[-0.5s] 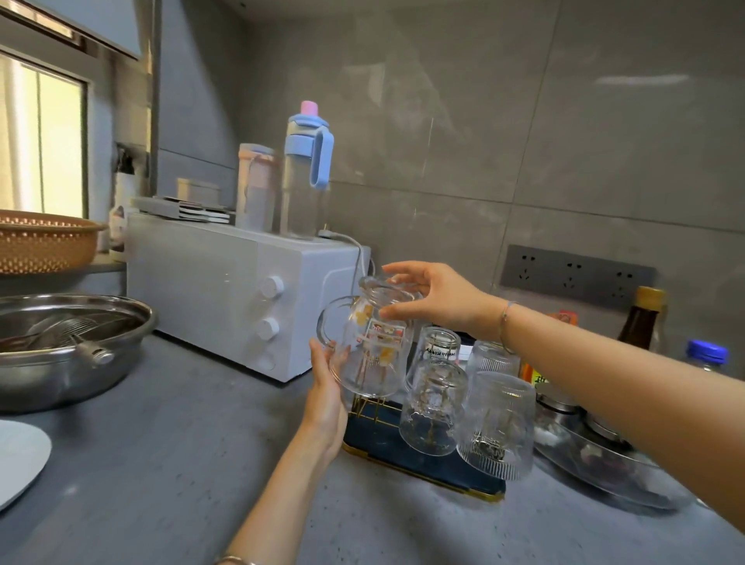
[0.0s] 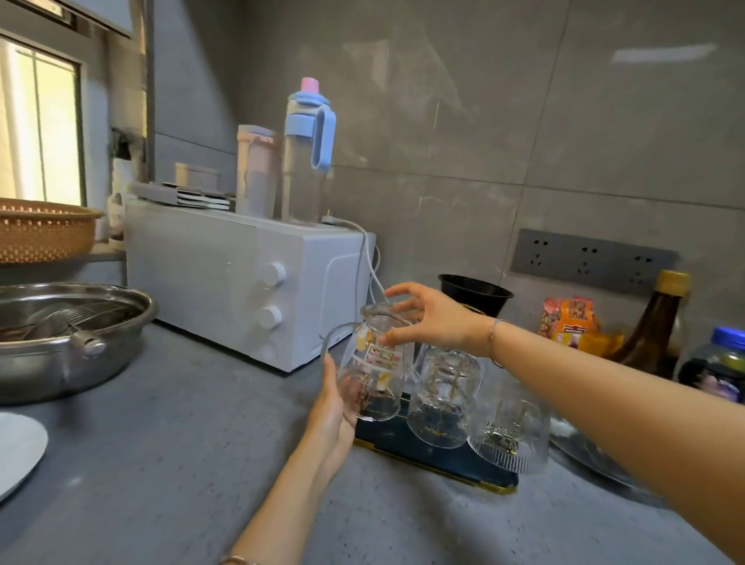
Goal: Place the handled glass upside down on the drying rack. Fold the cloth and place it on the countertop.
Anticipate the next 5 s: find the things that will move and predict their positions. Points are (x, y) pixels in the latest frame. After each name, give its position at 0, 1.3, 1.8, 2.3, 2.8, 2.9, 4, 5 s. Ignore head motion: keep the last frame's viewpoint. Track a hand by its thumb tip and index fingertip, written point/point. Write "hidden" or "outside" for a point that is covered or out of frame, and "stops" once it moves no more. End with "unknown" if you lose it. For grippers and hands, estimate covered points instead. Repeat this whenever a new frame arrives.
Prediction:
clear glass mug with handle and label: (375, 363) (373, 381) stops
left hand: (336, 355)/(369, 364) (344, 361)/(310, 360) (452, 436)/(422, 419) outside outside outside outside outside
right hand: (376, 340)/(379, 295) (378, 349)/(388, 300) (574, 455)/(543, 407) outside outside outside outside outside

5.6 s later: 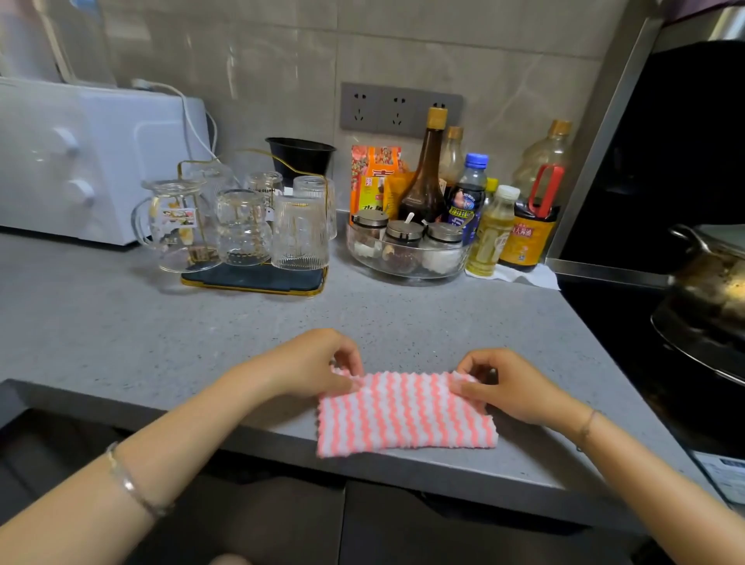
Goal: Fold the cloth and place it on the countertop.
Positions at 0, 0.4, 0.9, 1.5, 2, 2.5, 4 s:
pink and white striped cloth: (406, 412) (426, 392) (407, 392) (393, 375) (404, 286) (397, 415) (393, 390)
left hand: (362, 383)/(362, 379) (378, 352)/(375, 343) (354, 376)/(370, 375) (378, 390)/(381, 363) (398, 217)/(406, 224) (381, 416)/(370, 442) (362, 362)/(369, 364)
right hand: (449, 384)/(455, 388) (472, 370)/(476, 358) (417, 407)/(403, 396) (397, 334)/(389, 344) (463, 220)/(445, 224) (442, 409)/(435, 423) (431, 373)/(427, 375)

